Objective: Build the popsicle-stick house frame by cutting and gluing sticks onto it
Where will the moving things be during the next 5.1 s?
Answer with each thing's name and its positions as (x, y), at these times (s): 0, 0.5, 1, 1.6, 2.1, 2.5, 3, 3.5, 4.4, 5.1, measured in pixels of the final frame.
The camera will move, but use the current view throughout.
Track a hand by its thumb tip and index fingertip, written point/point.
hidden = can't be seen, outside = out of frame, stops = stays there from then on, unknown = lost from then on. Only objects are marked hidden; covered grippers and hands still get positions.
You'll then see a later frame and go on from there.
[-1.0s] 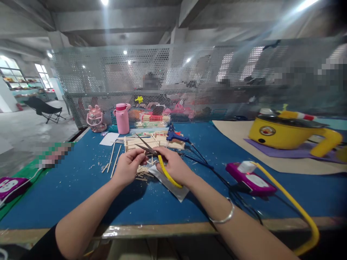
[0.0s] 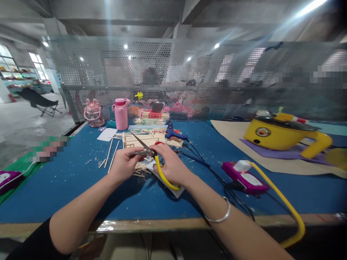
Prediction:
scissors with yellow and red handles: (156, 156) (156, 157) (158, 157) (162, 149) (157, 155) (158, 156) (193, 165) (195, 177) stops
short wooden stick piece: (143, 154) (142, 155) (144, 152) (144, 148) (142, 150) (141, 151) (141, 146) (128, 139) (125, 134) (127, 137)
left hand: (144, 154)/(147, 152) (144, 154)/(149, 153) (146, 154)/(148, 157) (148, 148)/(146, 146) (146, 150)/(145, 149) (145, 151)/(147, 151) (144, 147)/(142, 148) (132, 139)/(131, 140) (124, 134)/(126, 131) (127, 138)/(130, 134)
right hand: (156, 165)/(147, 149) (156, 165)/(145, 152) (158, 164)/(145, 154) (155, 155)/(154, 146) (151, 164)/(149, 149) (152, 162)/(147, 152) (198, 175)/(194, 167) (172, 159)/(167, 156) (138, 145)/(138, 151) (138, 145)/(139, 151)

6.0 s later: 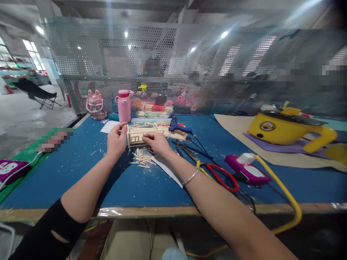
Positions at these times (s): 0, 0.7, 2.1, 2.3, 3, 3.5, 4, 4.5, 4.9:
blue-handled cutting pliers: (184, 147) (184, 147) (153, 122) (163, 123) (173, 121) (179, 122) (159, 141) (157, 141) (157, 143)
short wooden stick piece: (128, 131) (145, 139) hidden hidden hidden hidden (148, 136) stops
left hand: (127, 126)/(128, 124) (144, 134)/(144, 138) (150, 134)/(145, 140) (161, 133)/(154, 140) (140, 129)/(141, 133) (159, 143)/(161, 149) (152, 136)/(152, 140) (150, 138)/(150, 147) (151, 139)/(149, 147)
right hand: (142, 138)/(142, 141) (150, 141)/(148, 141) (167, 132)/(167, 135) (159, 147)/(154, 134) (173, 149)/(162, 124) (174, 148)/(161, 124) (173, 154)/(158, 133) (173, 154)/(155, 136) (167, 155)/(155, 137)

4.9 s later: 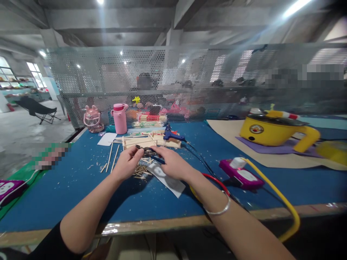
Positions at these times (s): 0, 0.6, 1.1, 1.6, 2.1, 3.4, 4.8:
blue-handled cutting pliers: (151, 153) (147, 156) (148, 153) (182, 157) hidden (178, 157) (178, 157)
short wooden stick piece: (140, 148) (139, 148) (138, 149) (141, 150) (140, 149) (134, 144) (138, 145)
left hand: (143, 150)/(142, 157) (140, 150)/(135, 163) (140, 148)/(138, 157) (140, 148)/(142, 152) (140, 150)/(140, 150) (136, 146)/(134, 134) (138, 145)/(138, 142)
right hand: (161, 164)/(149, 147) (156, 162)/(148, 147) (157, 163)/(146, 147) (182, 165)/(184, 156) (155, 150)/(154, 148) (136, 148)/(133, 150) (139, 148)/(132, 146)

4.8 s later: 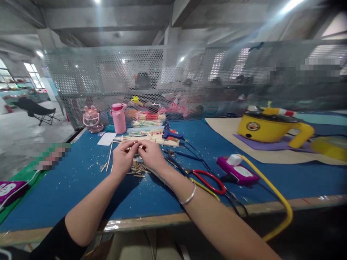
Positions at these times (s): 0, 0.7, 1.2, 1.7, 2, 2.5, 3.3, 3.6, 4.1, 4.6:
blue-handled cutting pliers: (178, 155) (174, 156) (154, 135) (160, 131) (156, 143) (152, 149) (147, 154) (147, 154) (147, 151) (158, 144)
left hand: (137, 143)/(137, 141) (145, 148)/(145, 149) (147, 148)/(138, 153) (141, 145)/(142, 154) (142, 143)/(143, 145) (141, 148)/(142, 156) (141, 150)/(136, 161) (141, 149)/(136, 160) (141, 147)/(139, 155) (144, 150)/(144, 152)
right hand: (138, 146)/(132, 145) (178, 162)/(179, 163) (164, 148)/(166, 151) (156, 156)/(142, 137) (164, 157)/(151, 137) (165, 160)/(149, 141) (155, 162)/(145, 148) (155, 161)/(147, 147) (156, 158)/(149, 144) (163, 154)/(153, 142)

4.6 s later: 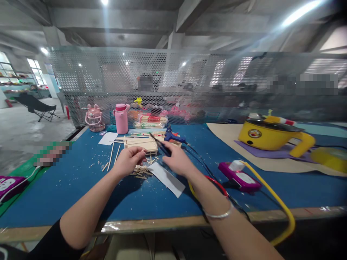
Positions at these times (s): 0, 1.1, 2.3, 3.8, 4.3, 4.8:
scissors with yellow and red handles: (193, 187) (193, 187) (193, 187) (193, 187) (193, 187) (190, 177)
blue-handled cutting pliers: (162, 147) (154, 154) (155, 155) (156, 156) (184, 156) (185, 159)
left hand: (147, 152)/(147, 154) (146, 149)/(144, 151) (144, 151)/(145, 156) (144, 149)/(140, 162) (141, 149)/(137, 157) (146, 148)/(147, 152)
right hand: (165, 157)/(156, 144) (163, 165)/(150, 145) (162, 166)/(151, 148) (161, 174)/(144, 162) (182, 163)/(185, 155) (197, 181)/(194, 175)

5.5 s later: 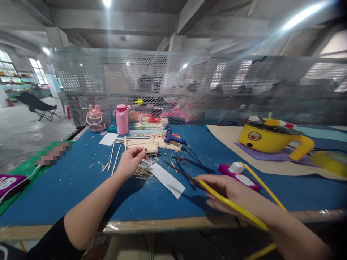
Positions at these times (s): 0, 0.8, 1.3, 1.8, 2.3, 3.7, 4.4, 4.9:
scissors with yellow and red handles: (176, 169) (158, 158) (159, 159) stops
left hand: (149, 151)/(148, 151) (146, 154)/(147, 155) (144, 156)/(147, 158) (143, 157)/(146, 158) (146, 150)/(144, 148) (150, 154)/(148, 153) (146, 155)/(148, 155) (144, 155)/(148, 157)

